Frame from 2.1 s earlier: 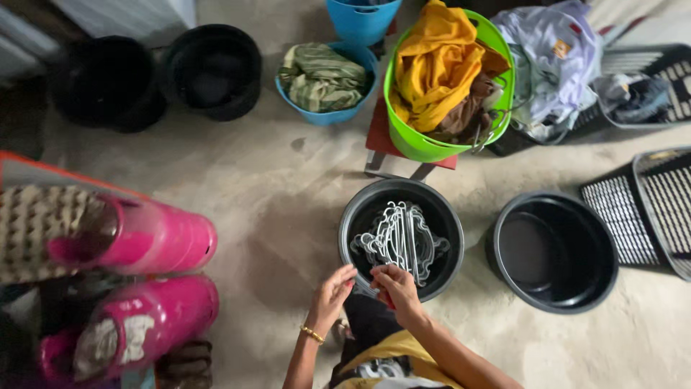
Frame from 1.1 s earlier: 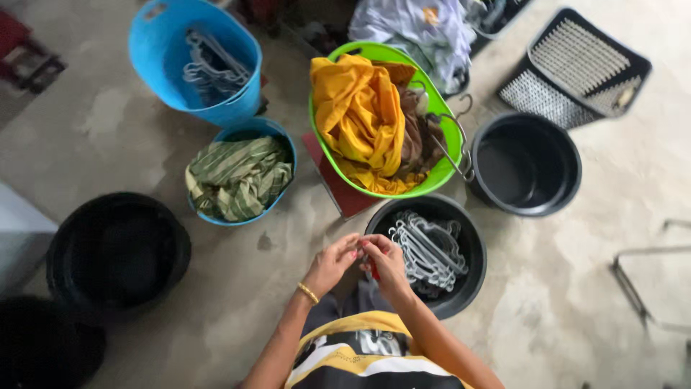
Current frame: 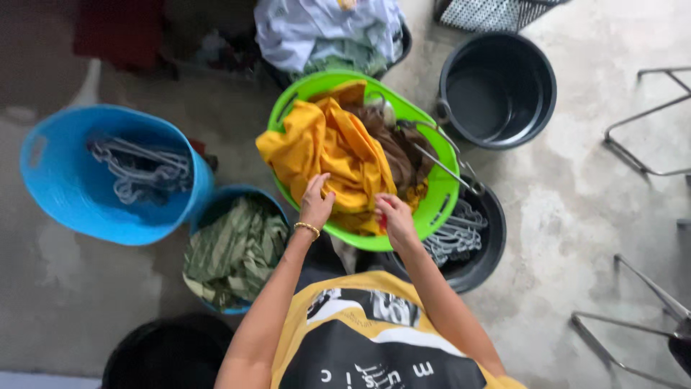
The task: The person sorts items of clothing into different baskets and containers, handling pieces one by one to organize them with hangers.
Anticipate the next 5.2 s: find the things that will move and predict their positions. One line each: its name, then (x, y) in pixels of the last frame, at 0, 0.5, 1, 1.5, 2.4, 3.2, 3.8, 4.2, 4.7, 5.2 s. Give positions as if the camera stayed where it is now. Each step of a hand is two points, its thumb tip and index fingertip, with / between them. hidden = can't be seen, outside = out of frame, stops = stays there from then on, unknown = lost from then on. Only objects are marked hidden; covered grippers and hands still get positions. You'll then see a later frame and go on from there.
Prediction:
red clothespin: (383, 220) (348, 190) (299, 129) (275, 104) hidden hidden hidden hidden hidden hidden
yellow cloth: (327, 157) (327, 157) (327, 157) (327, 157) (334, 167) (329, 181) (346, 161) (356, 160) (357, 156) (325, 112)
left hand: (332, 192)/(327, 175) (344, 177)/(343, 167) (291, 132)/(289, 127) (266, 101)/(264, 99) (323, 143)/(317, 126) (327, 200)/(335, 188) (351, 222)/(354, 180) (343, 155)/(344, 145) (340, 191)/(331, 138) (301, 109)/(315, 101)
right hand: (378, 200)/(375, 197) (351, 166)/(340, 171) (306, 117)/(302, 120) (276, 93)/(274, 92) (351, 122)/(359, 111) (364, 215)/(363, 197) (371, 168)/(361, 170) (369, 201)/(377, 161) (386, 155)/(379, 142) (366, 173)/(373, 125)

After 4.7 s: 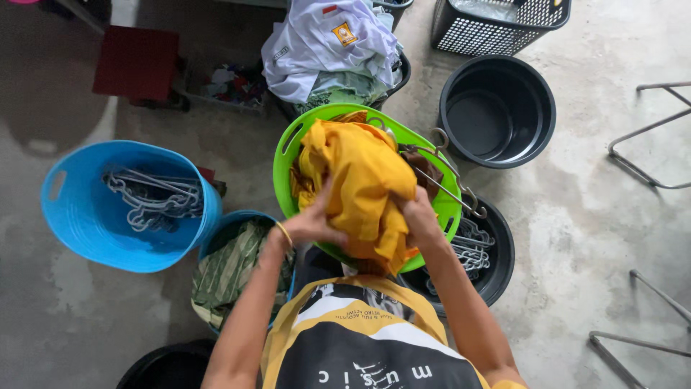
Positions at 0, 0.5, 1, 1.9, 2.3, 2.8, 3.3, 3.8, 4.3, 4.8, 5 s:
yellow cloth: (360, 189) (324, 146) (334, 180) (336, 217) (332, 205) (351, 188) (332, 239) (339, 273) (278, 291) (237, 320) (239, 293)
left hand: (343, 233)/(330, 177) (298, 150)/(312, 140) (325, 200)/(331, 194) (325, 223)/(331, 208) (314, 220)/(319, 205) (297, 226)/(300, 215) (299, 266)/(320, 252) (302, 314)/(317, 297) (226, 322)/(225, 311) (187, 328)/(182, 322) (196, 308)/(185, 305)
right hand: (389, 194)/(381, 181) (369, 212)/(373, 161) (372, 172)/(364, 155) (360, 229)/(356, 204) (355, 244)/(349, 220) (386, 217)/(379, 199) (365, 288)/(341, 253) (336, 248)/(330, 230) (242, 282)/(234, 270) (200, 287)/(199, 271) (225, 271)/(223, 252)

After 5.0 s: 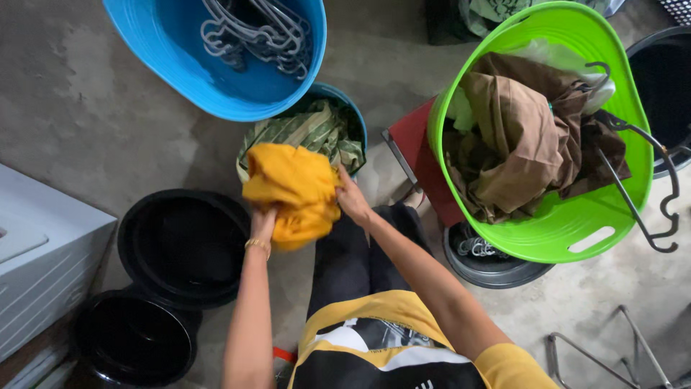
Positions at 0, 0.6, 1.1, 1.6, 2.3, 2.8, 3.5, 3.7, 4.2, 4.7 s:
yellow cloth: (292, 192) (306, 185) stops
brown garment: (526, 138) (526, 138) (494, 174) (487, 165) (495, 169) (483, 169) (489, 176) (499, 174) (493, 184) (496, 183)
light grey plastic hanger: (597, 76) (597, 76) (597, 76) (597, 76) (597, 76) (597, 76) (597, 76) (597, 76) (597, 76) (529, 147)
left hand: (277, 206)/(260, 195) (383, 213)/(385, 197) (461, 187)/(464, 170) (494, 167)/(500, 148) (494, 126)/(504, 102) (427, 159)/(429, 140) (489, 154)/(487, 141) (488, 173)/(489, 128) (486, 168)/(499, 163) (510, 158)/(533, 107)
right hand: (332, 188)/(334, 164) (409, 214)/(407, 200) (516, 207)/(522, 193) (505, 191)/(512, 155) (496, 205)/(501, 179) (498, 209)/(483, 206) (491, 214)/(485, 207) (515, 201)/(509, 194) (563, 156)/(588, 132) (558, 163)/(550, 159)

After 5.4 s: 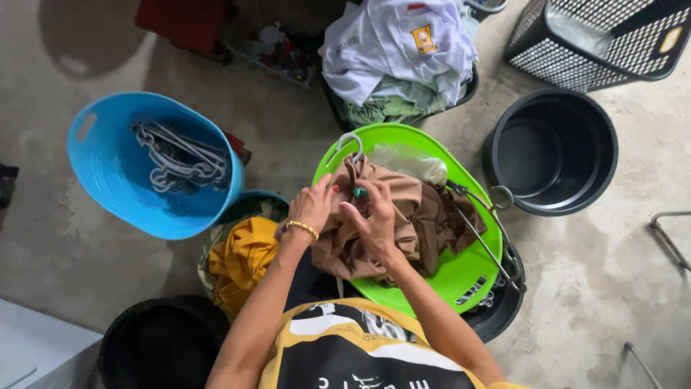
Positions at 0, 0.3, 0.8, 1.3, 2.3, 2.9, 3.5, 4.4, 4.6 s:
brown garment: (378, 221) (373, 226) (369, 219) (363, 214) (363, 214) (381, 217) (359, 218) (352, 208) (368, 215)
teal clothespin: (360, 193) (358, 196) (357, 190) (334, 173) hidden hidden hidden hidden hidden
light grey plastic hanger: (350, 153) (335, 159) (331, 163) (335, 160) (335, 160) (344, 179) (356, 199) (393, 193) (382, 169)
left hand: (334, 188)/(329, 179) (324, 194)/(321, 187) (317, 186)/(318, 179) (330, 178)/(331, 169) (310, 115)/(311, 109) (339, 193)/(339, 184) (342, 189)/(344, 185) (312, 185)/(308, 188) (357, 207)/(347, 188)
right hand: (348, 205)/(360, 185) (357, 195)/(357, 186) (358, 187)/(357, 180) (331, 177)/(331, 170) (324, 94)/(327, 84) (354, 220)/(373, 196) (440, 187)/(440, 178) (445, 232)/(442, 220) (414, 232)/(415, 220)

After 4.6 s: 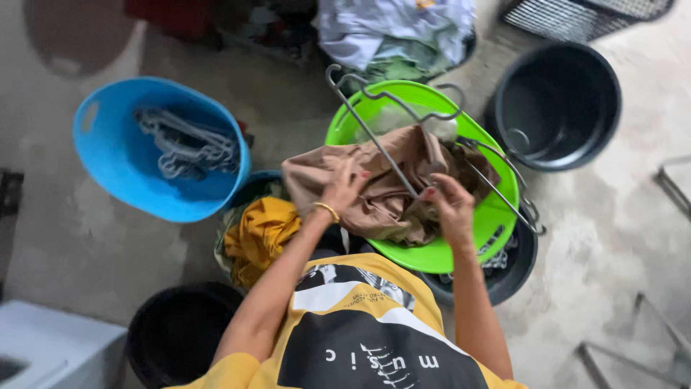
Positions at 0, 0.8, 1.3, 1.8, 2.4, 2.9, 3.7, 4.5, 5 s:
brown garment: (378, 187) (398, 190) (398, 190) (398, 190) (375, 198) (395, 179) (384, 172) (358, 156) (355, 164)
light grey plastic hanger: (391, 121) (266, 197) (213, 176) (174, 157) (168, 155) hidden hidden hidden hidden
left hand: (366, 175)/(354, 156) (309, 199)/(312, 188) (263, 201)/(254, 195) (223, 179)/(211, 177) (307, 214)/(300, 202) (363, 196)/(361, 172) (366, 225)/(363, 178) (327, 153)/(338, 153) (317, 157)/(328, 154)
right hand: (430, 189)/(429, 177) (319, 238)/(313, 210) (264, 211)/(258, 189) (217, 184)/(204, 160) (331, 215)/(337, 178) (367, 206)/(373, 178) (402, 185)/(404, 164) (399, 187)/(396, 173) (387, 201)/(386, 187)

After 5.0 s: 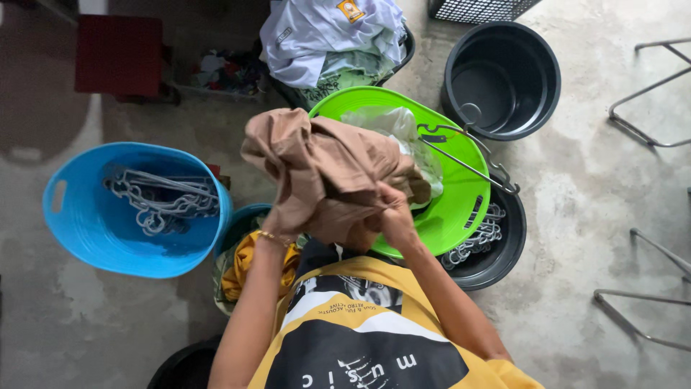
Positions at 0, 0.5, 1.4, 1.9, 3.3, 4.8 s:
brown garment: (327, 176) (328, 195) (239, 301) (242, 277) (298, 235) hidden
left hand: (287, 178)/(300, 172) (307, 206)/(320, 197) (230, 321)/(235, 321) (263, 268)/(260, 260) (316, 185)/(303, 174) (313, 152)/(313, 135)
right hand: (365, 206)/(360, 192) (342, 215)/(343, 179) (248, 278)/(245, 267) (296, 233)/(291, 221) (397, 224)/(399, 217) (376, 227)/(384, 221)

